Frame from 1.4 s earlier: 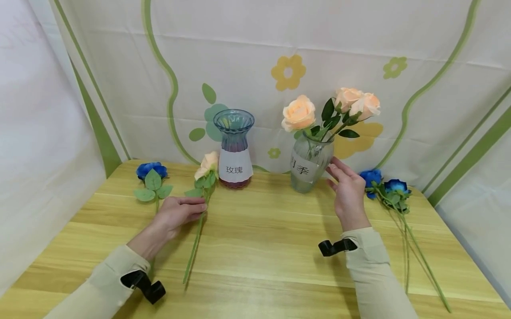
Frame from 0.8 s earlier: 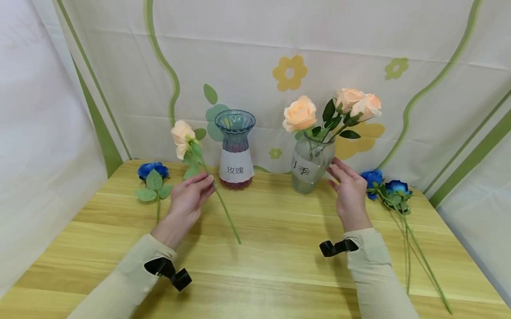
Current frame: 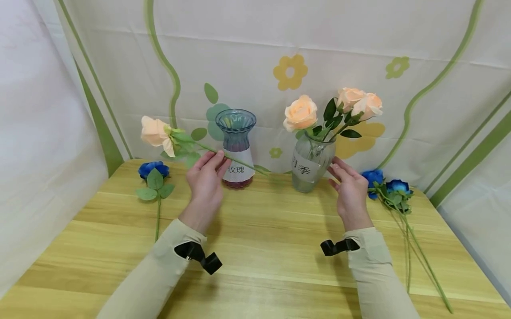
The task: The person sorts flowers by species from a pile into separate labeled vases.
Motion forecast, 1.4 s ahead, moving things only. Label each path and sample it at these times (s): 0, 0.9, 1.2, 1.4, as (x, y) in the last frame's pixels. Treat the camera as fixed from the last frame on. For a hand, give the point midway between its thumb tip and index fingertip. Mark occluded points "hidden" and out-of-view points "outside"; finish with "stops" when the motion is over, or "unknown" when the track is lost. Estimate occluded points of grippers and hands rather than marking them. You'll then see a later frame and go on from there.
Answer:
peach rose: (192, 144) (207, 133) (211, 131) (215, 127)
left hand: (218, 151) (244, 132) (249, 127) (254, 124)

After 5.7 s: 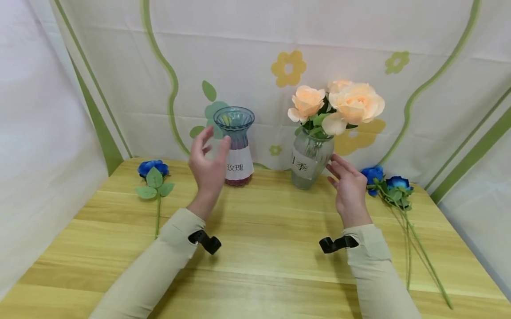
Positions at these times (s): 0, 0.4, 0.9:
left hand: (220, 130) (221, 112) (226, 110)

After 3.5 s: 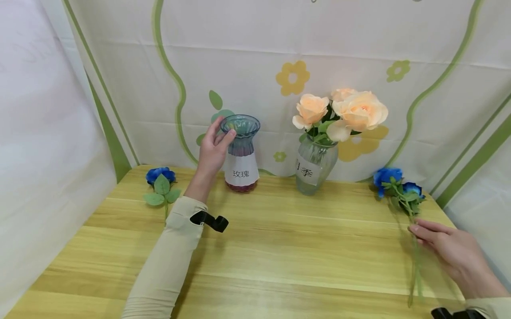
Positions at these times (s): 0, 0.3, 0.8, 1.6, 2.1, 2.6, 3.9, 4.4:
blue rose: (406, 209) (402, 205) (393, 196) (398, 194) (385, 194) (371, 191) (347, 164) hidden
right hand: (411, 221) (405, 217) (390, 204) (367, 186) (350, 180) (332, 170) (304, 142) unknown

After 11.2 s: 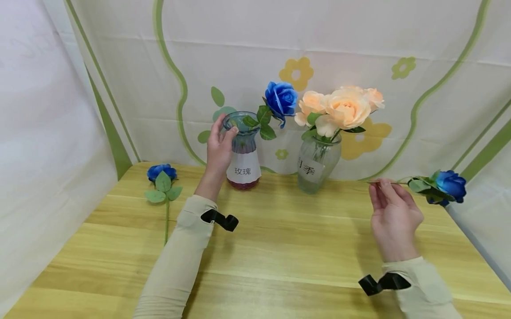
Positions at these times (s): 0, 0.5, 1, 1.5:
dark blue rose with thin stem: (407, 183) (388, 179) (371, 172) (357, 166)
right hand: (388, 180) (374, 168) (352, 161) (336, 151)

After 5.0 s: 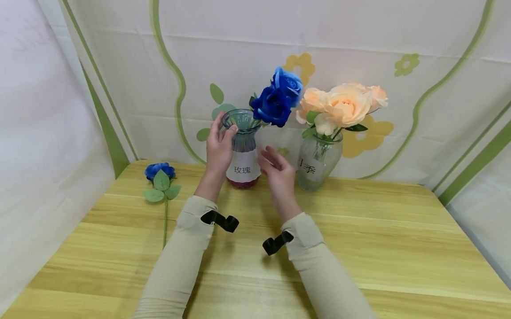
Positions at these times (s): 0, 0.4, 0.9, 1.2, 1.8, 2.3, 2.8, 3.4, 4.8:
blue rose: (166, 201) (166, 201) (166, 201) (166, 201) (166, 202) (166, 202) (169, 189) (165, 153) (153, 97)
right hand: (262, 151) (254, 167) (254, 173) stops

